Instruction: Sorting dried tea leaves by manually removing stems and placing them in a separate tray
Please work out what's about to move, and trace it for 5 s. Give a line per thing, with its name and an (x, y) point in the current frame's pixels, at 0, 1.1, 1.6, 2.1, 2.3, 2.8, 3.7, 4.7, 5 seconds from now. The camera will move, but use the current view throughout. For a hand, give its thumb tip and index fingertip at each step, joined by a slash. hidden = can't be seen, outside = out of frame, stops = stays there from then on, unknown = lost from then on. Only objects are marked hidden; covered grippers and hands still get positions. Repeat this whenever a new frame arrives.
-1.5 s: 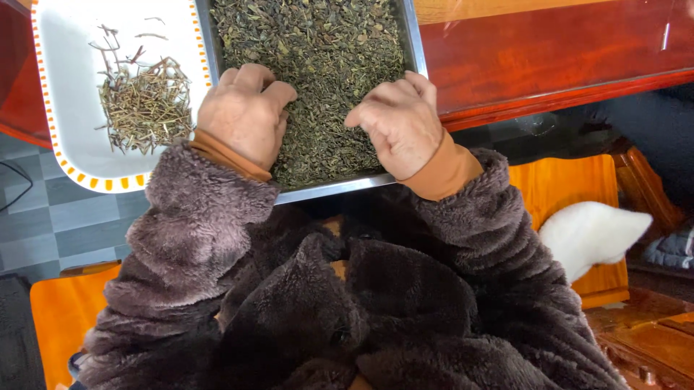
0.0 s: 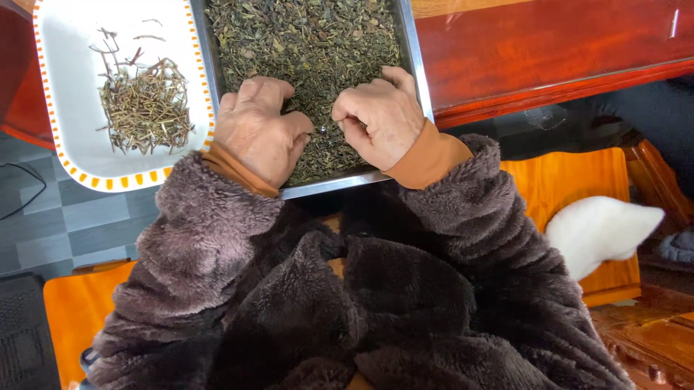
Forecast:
thin pale tea stem: hidden (317, 140) (315, 143) (264, 140) hidden hidden hidden hidden hidden
short brown tea stem: hidden (342, 122) (341, 126) (308, 133) (262, 122) hidden hidden hidden hidden
small brown tea stem: hidden hidden hidden hidden hidden hidden hidden (344, 117) (353, 105)
left hand: (305, 137)/(304, 129) (310, 146)/(308, 141) (303, 140)/(297, 140) (254, 138)/(243, 138) (177, 123)/(170, 124) (122, 127)/(122, 119) (286, 130)/(289, 130) (294, 139)/(290, 146) (294, 141)/(289, 144)
right hand: (353, 117)/(342, 124) (342, 122)/(342, 119) (338, 125)/(353, 125) (301, 131)/(319, 134) (257, 108)/(271, 125) (184, 102)/(186, 111) (316, 147)/(320, 141) (344, 114)/(346, 113) (354, 103)/(353, 107)

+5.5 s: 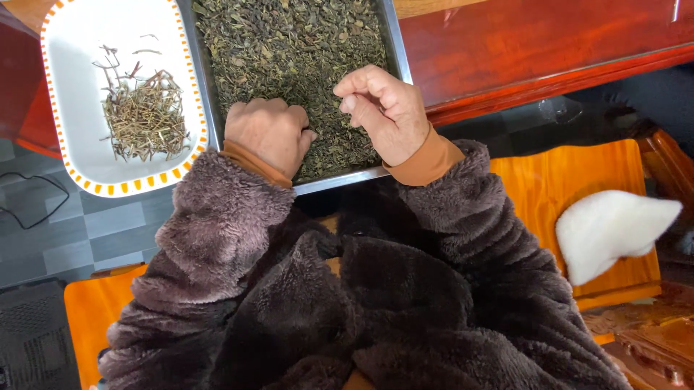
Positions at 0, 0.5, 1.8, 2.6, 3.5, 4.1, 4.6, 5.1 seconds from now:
small brown tea stem: (342, 99) (345, 100) (329, 116) (336, 111) (337, 110) (321, 103) (283, 102) hidden
left hand: (315, 131)/(298, 126) (306, 124)/(301, 133) (280, 115)/(294, 107) (306, 126)/(297, 126) (270, 126)/(279, 126) (266, 141)/(250, 109) (278, 149)/(273, 132) (72, 353)/(147, 343)
right hand: (348, 97)/(339, 94) (344, 107)/(339, 89) (330, 113)/(326, 95) (339, 113)/(338, 100) (342, 108)/(337, 104) (318, 109)/(319, 90) (283, 107)/(279, 95) (163, 133)/(121, 90)

